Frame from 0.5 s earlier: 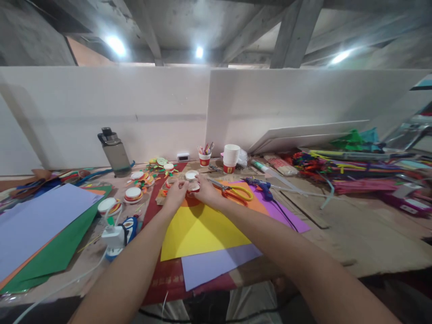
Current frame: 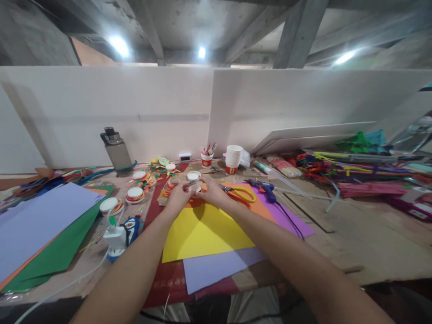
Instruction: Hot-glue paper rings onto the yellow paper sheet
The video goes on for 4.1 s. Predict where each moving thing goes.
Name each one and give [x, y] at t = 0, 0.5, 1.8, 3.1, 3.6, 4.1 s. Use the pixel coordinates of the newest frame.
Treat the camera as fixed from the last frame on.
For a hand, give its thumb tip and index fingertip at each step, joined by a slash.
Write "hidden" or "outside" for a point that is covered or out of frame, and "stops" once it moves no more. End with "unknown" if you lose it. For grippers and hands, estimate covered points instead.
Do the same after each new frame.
right hand: [195, 193]/[198, 180] [202, 192]/[199, 191] [199, 195]/[199, 183] unknown

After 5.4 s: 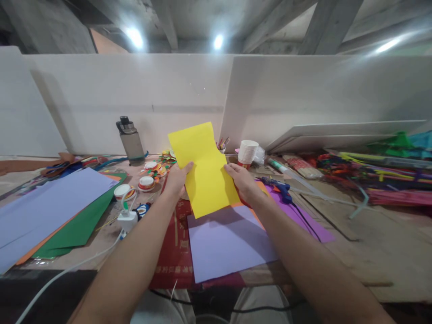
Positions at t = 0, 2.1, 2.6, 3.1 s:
yellow paper sheet: [204, 169] [210, 189] hidden hidden
left hand: [196, 161]/[194, 156] outside [285, 183]/[282, 201] [227, 171]/[225, 180]

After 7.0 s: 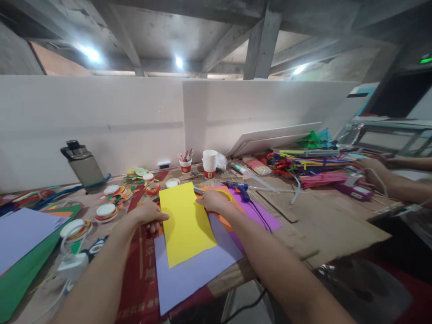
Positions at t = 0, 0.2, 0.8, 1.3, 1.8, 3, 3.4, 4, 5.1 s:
yellow paper sheet: [186, 222] [185, 222] [186, 222] [187, 224] [184, 218] [156, 175] [172, 180] [174, 177] [139, 165]
red-handled scissors: hidden hidden hidden hidden hidden [210, 182] [211, 182] [212, 182] [164, 197]
left hand: [171, 217]/[160, 224] [171, 219]/[160, 225] [171, 220]/[160, 224] [183, 205]/[170, 217] unknown

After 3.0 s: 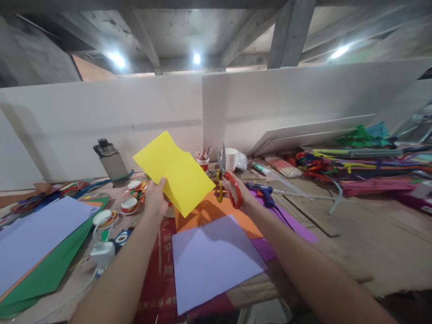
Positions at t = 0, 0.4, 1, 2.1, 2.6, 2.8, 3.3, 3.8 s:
yellow paper sheet: [174, 172] [191, 178] [193, 175] [159, 161] [160, 164] [170, 174] [194, 198] [206, 222]
white paper cup base with red rim: hidden hidden hidden [191, 199] [191, 196] [194, 194] [229, 175] [211, 188]
red-handled scissors: [230, 182] [231, 182] [233, 181] [181, 193] hidden hidden hidden hidden
left hand: [166, 177]/[163, 172] [172, 174]/[176, 171] [149, 172]/[174, 171] [159, 174]/[158, 166] [159, 178]/[159, 169] unknown

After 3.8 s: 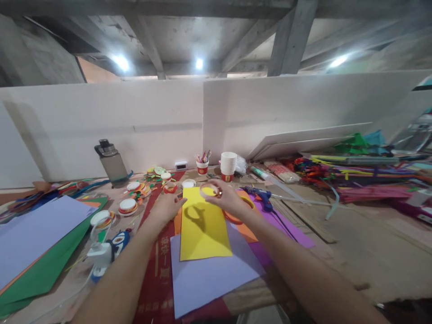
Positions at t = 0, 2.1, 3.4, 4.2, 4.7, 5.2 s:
white paper cup base with red rim: [210, 191] [207, 204] [206, 198] [199, 208] stops
red paper cup ring: [170, 187] [189, 206] [181, 197] [178, 195] [170, 190] [172, 191]
left hand: [188, 200]/[181, 211] [193, 214]/[189, 200] [188, 204]/[184, 196] [187, 201]/[179, 190] [201, 210]/[196, 194] [175, 200]/[173, 197]
right hand: [206, 198]/[206, 183] [208, 208]/[203, 195] [204, 204]/[202, 191] [231, 209]/[234, 205] [233, 207]/[236, 197] [220, 198]/[219, 198]

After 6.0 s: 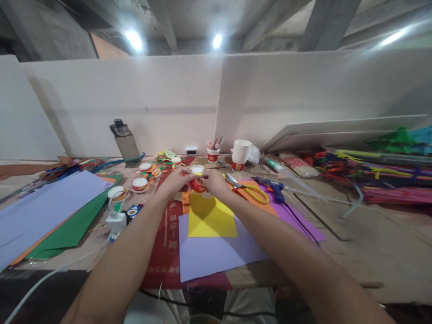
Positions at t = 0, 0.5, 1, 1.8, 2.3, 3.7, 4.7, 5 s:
yellow paper sheet: [211, 209] [211, 209] [211, 209] [211, 209] [216, 231] stops
red paper cup ring: [197, 184] [196, 182] [179, 179] [179, 172] stops
thin white paper ring: hidden hidden [200, 176] [212, 181] [206, 187] [204, 189] [198, 189] [199, 188]
left hand: [197, 175]/[191, 175] [193, 172]/[195, 172] [182, 170]/[182, 170] [196, 186]/[194, 182] [197, 190]/[197, 193] [205, 196]/[202, 187] [201, 195]/[197, 185] [202, 195]/[197, 185]

